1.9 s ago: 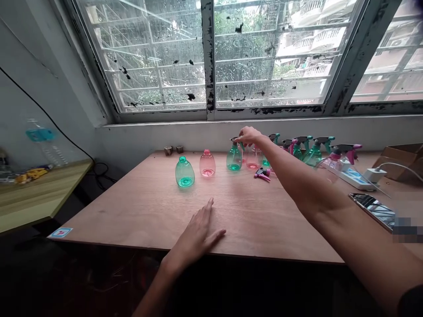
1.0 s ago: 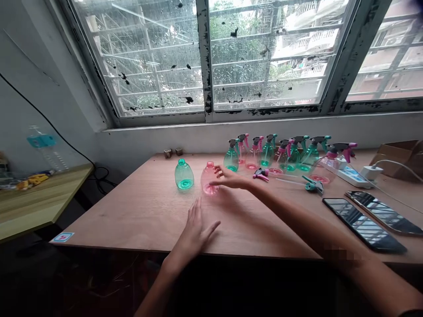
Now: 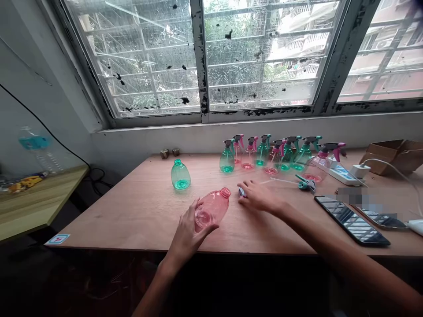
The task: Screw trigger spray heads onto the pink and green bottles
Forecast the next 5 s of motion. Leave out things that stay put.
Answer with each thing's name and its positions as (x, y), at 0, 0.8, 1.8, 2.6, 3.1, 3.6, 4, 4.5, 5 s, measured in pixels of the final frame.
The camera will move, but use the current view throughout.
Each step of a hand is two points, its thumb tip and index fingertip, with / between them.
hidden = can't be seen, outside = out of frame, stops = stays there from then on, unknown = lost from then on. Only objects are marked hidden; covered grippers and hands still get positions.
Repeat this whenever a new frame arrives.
pink translucent bottle: (211, 210) (216, 213) (220, 216) (225, 219) (229, 217) (235, 223) stops
pink and grey trigger spray head: (243, 191) (265, 239) (302, 238) (274, 237) (267, 219) (273, 226) stops
left hand: (215, 222)/(202, 197) (218, 226)/(204, 200) (220, 230)/(208, 201) (222, 236)/(214, 203) (227, 235)/(214, 199) (222, 233)/(218, 203) (223, 241)/(216, 200) (222, 238)/(213, 199) (226, 248)/(214, 199)
right hand: (241, 198)/(239, 190) (266, 252)/(258, 251) (304, 214)/(300, 221) (272, 241)/(264, 226) (264, 211)/(255, 209) (262, 226)/(260, 221) (262, 225)/(260, 219) (262, 227)/(259, 219) (260, 229)/(257, 221)

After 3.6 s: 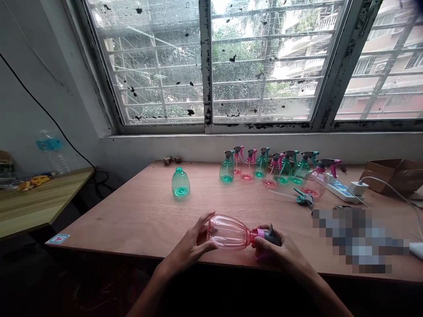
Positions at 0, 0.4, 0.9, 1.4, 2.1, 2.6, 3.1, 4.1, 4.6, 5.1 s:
left hand: (217, 243)/(215, 213) (218, 251)/(213, 209) (217, 248)/(210, 208) (220, 259)/(212, 208) (220, 253)/(213, 211) (222, 264)/(214, 211) (222, 258)/(217, 217) (222, 261)/(210, 207) (220, 261)/(214, 210) (220, 255)/(214, 212)

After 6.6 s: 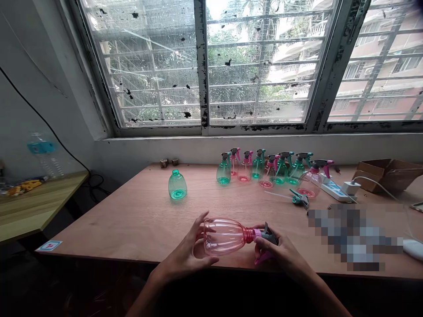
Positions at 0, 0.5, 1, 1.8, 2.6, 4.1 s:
right hand: (255, 237)/(252, 232) (255, 240)/(254, 228) (261, 230)/(252, 225) (255, 242)/(250, 227) stops

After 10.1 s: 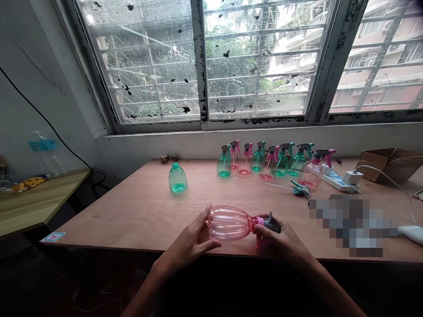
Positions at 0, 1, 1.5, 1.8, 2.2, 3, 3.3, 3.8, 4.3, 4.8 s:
left hand: (219, 244)/(211, 204) (218, 246)/(210, 203) (219, 247)/(209, 203) (216, 241)/(212, 204) (216, 240)/(213, 205) (220, 250)/(215, 208) (217, 244)/(211, 205) (220, 249)/(218, 212) (219, 248)/(216, 208) (215, 242)/(213, 206)

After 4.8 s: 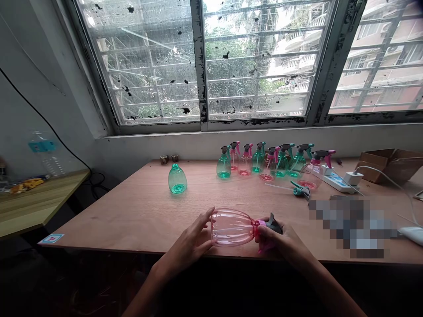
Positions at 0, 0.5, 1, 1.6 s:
pink and grey trigger spray head: (270, 229) (270, 229) (268, 225) (270, 219)
left hand: (215, 244)/(213, 207) (219, 257)/(211, 206) (219, 250)/(214, 208) (222, 249)/(210, 204)
right hand: (258, 226)/(257, 231) (257, 227)/(257, 230) (257, 223)/(258, 233) (268, 221)/(264, 218)

